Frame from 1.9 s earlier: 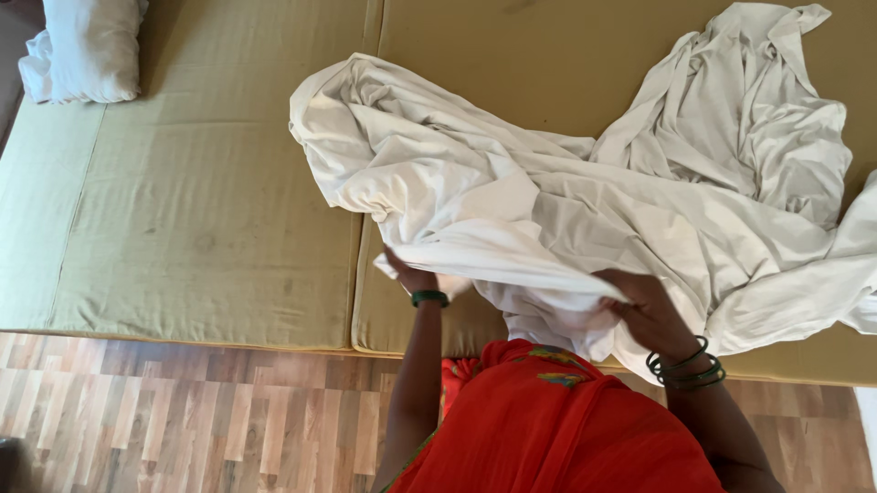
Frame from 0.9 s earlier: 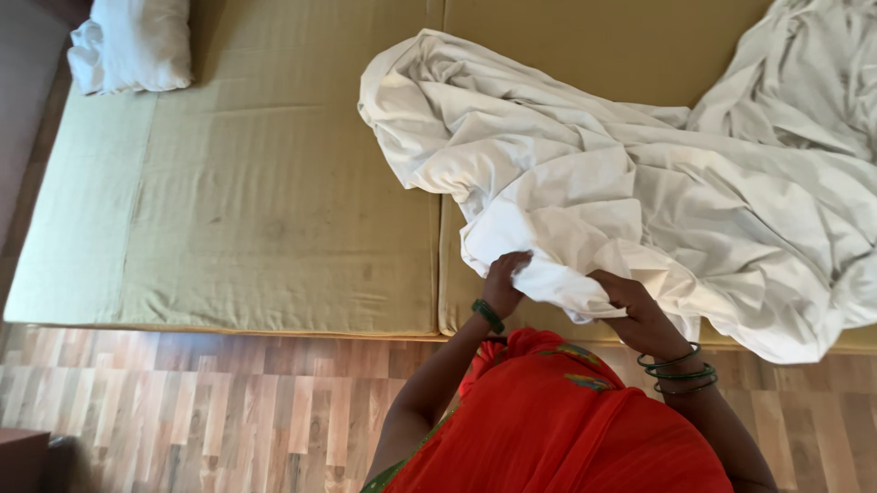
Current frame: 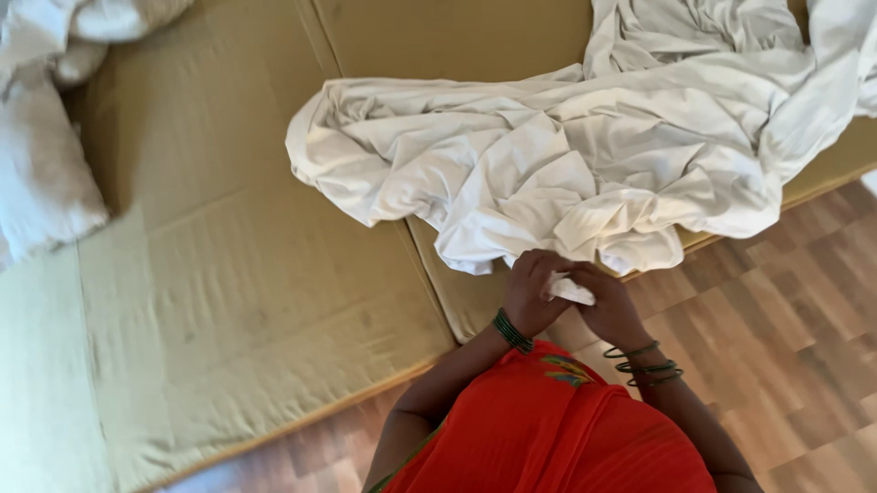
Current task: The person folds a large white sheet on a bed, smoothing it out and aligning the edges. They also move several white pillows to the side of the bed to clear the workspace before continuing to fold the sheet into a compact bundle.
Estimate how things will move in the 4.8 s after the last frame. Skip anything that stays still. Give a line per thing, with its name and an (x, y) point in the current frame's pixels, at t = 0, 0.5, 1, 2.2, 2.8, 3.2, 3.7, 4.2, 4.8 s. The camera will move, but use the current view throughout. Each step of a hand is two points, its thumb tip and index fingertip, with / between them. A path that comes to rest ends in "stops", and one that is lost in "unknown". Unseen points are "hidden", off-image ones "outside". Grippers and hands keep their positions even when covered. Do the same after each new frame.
large white bed sheet: (575, 151) (509, 181) (476, 231) (320, 287) (245, 337) (192, 378) (149, 391) (108, 408) (80, 474)
left hand: (572, 296)/(568, 267) (486, 315)/(491, 305) (452, 445)/(461, 425) (247, 479)/(249, 467) outside outside (120, 460)/(110, 461) (83, 481)/(86, 481) (83, 492)/(87, 490)
right hand: (566, 298)/(561, 271) (518, 348)/(520, 328) (454, 446)/(469, 425) (255, 485)/(264, 471) outside outside outside outside outside

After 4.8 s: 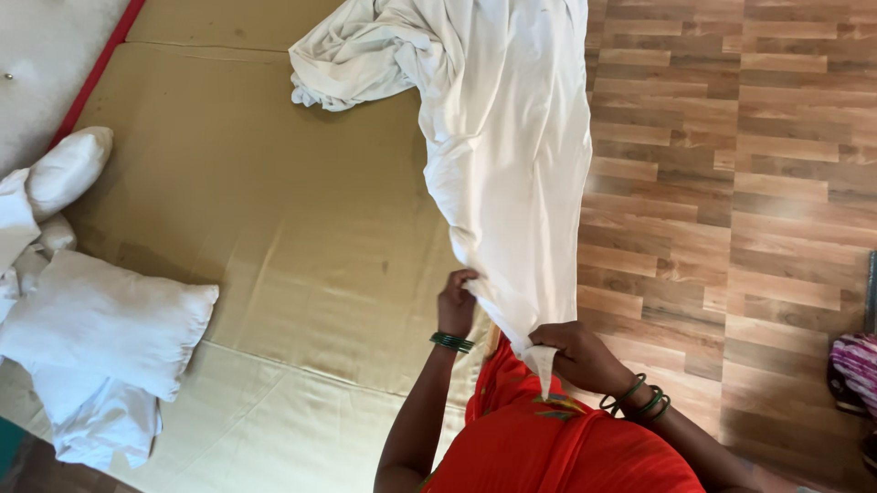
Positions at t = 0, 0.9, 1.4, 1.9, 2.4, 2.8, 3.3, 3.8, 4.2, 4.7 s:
large white bed sheet: (486, 123) (418, 246) (408, 317) (444, 314) (434, 328) (382, 379) (373, 384) (388, 375) (366, 384) (356, 381)
left hand: (467, 294)/(472, 272) (271, 379)/(271, 379) (306, 441)/(312, 436) outside (371, 416)/(368, 413) (281, 415)/(289, 407) outside outside outside (315, 477)/(314, 469)
right hand: (538, 356)/(527, 347) (477, 435)/(466, 423) (459, 471)/(446, 458) outside outside outside outside outside outside outside

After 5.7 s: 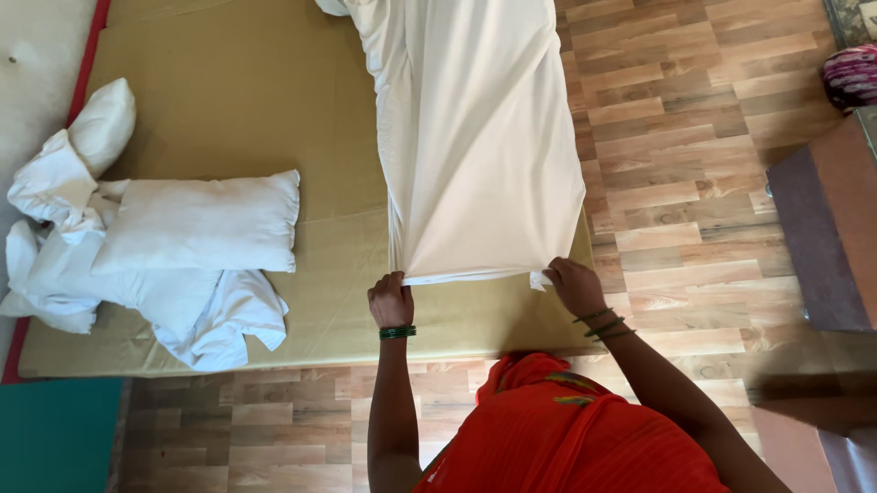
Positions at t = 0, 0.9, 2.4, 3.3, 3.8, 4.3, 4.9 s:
large white bed sheet: (473, 137) (476, 155) (429, 161) (430, 178) (431, 178) (434, 156) (426, 165)
left hand: (405, 282)/(404, 273) (433, 294)/(430, 289) (369, 249)/(365, 242) (395, 310)/(393, 300) (411, 318)/(405, 306) (388, 273)/(386, 265) (380, 289)/(388, 281)
right hand: (544, 271)/(551, 273) (616, 287)/(613, 281) (479, 317)/(486, 322) (442, 313)/(448, 301) (439, 310)/(428, 297) (460, 294)/(454, 282) (479, 279)/(479, 273)

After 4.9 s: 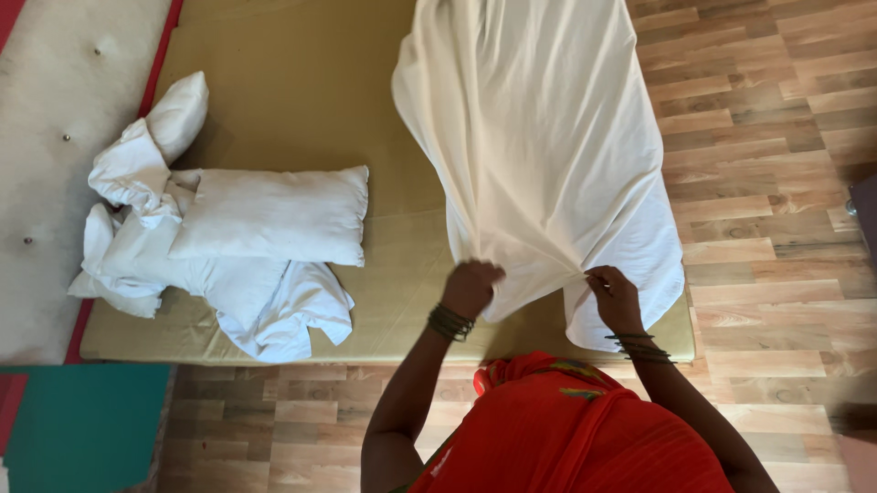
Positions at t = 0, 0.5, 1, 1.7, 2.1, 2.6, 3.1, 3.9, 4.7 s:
large white bed sheet: (541, 157) (542, 168) (554, 168) (520, 157) (490, 157) (474, 148) (495, 168) (500, 176) (492, 183)
left hand: (482, 283)/(492, 275) (475, 284)/(476, 278) (537, 296)/(535, 288) (411, 212)/(406, 209) (338, 194)/(337, 190) (328, 248)/(326, 229) (468, 291)/(471, 279) (373, 214)/(372, 208) (445, 290)/(447, 278)
right hand: (590, 277)/(589, 272) (576, 295)/(582, 280) (547, 304)/(546, 286) (488, 310)/(486, 304) (493, 291)/(489, 289) (522, 254)/(523, 251) (479, 293)/(470, 273) (496, 295)/(490, 277) (448, 299)/(449, 278)

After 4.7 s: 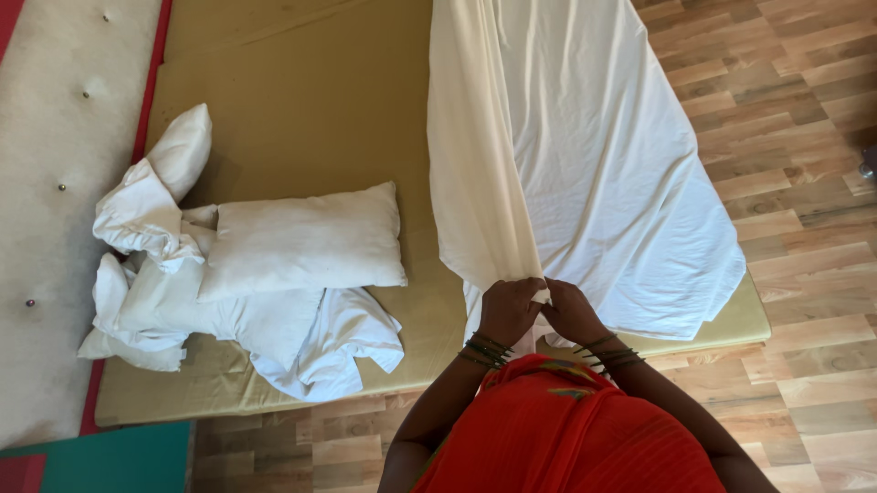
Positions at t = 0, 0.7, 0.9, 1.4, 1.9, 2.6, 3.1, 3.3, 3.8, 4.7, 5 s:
large white bed sheet: (575, 178) (577, 176) (571, 174) (518, 188) (537, 190) (558, 210) (579, 207) (572, 208) (545, 215) (489, 207) (489, 207)
left hand: (541, 298)/(541, 284) (437, 252)/(434, 240) (409, 257)/(410, 248) (305, 375)/(285, 363) (342, 327)/(328, 329) (462, 352)/(468, 332) (516, 385)/(522, 364) (476, 379)/(481, 367) (406, 372)/(412, 357) (317, 321)/(322, 318) (254, 324)/(258, 324)
right hand: (537, 307)/(533, 285) (563, 324)/(560, 314) (560, 313)/(566, 303) (595, 280)/(590, 267) (658, 262)/(662, 262) (592, 375)/(588, 362) (540, 358)/(524, 353) (499, 350)/(492, 339) (415, 352)/(417, 345) (359, 298)/(376, 284) (300, 285)/(321, 293)

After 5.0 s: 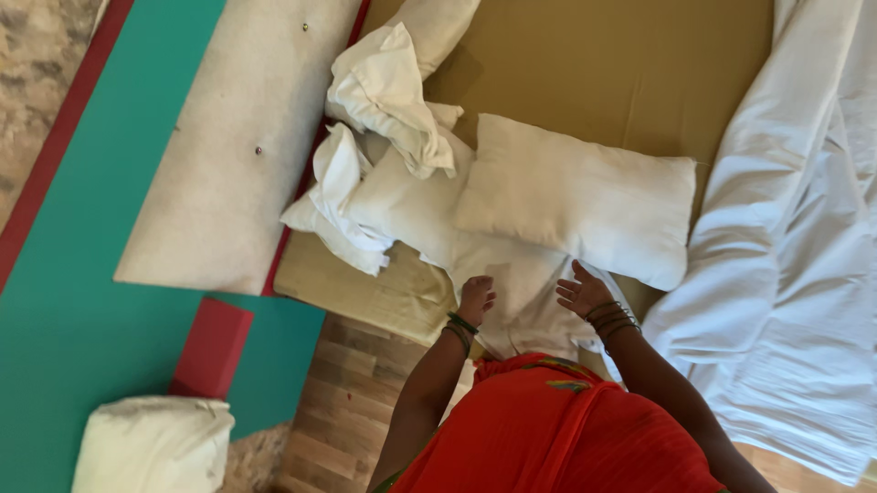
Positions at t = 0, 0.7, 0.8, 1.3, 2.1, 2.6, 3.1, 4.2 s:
white rectangular pillow: (578, 199) (572, 195) (572, 196) (603, 274) (508, 203) (333, 145) (352, 140) (339, 124)
white rectangular pillow: (438, 219) (434, 202) (436, 201) (444, 208) (278, 199) (264, 245) stops
white pillowcase: (555, 318) (555, 318) (555, 318) (555, 318) (555, 318) (555, 318) (555, 318) (498, 231)
left hand: (495, 274)/(494, 274) (439, 223)/(426, 238) (434, 218)/(429, 234) (421, 230)/(415, 241) (250, 182)/(253, 186) (303, 212)/(286, 198) (336, 204)/(308, 205) (332, 183)/(310, 176)
right hand: (576, 256)/(571, 266) (550, 218)/(552, 227) (554, 222)/(557, 225) (641, 301)/(650, 288) (545, 241)/(569, 208) (418, 252)/(436, 232) (499, 277)/(518, 281) (489, 249)/(488, 248)

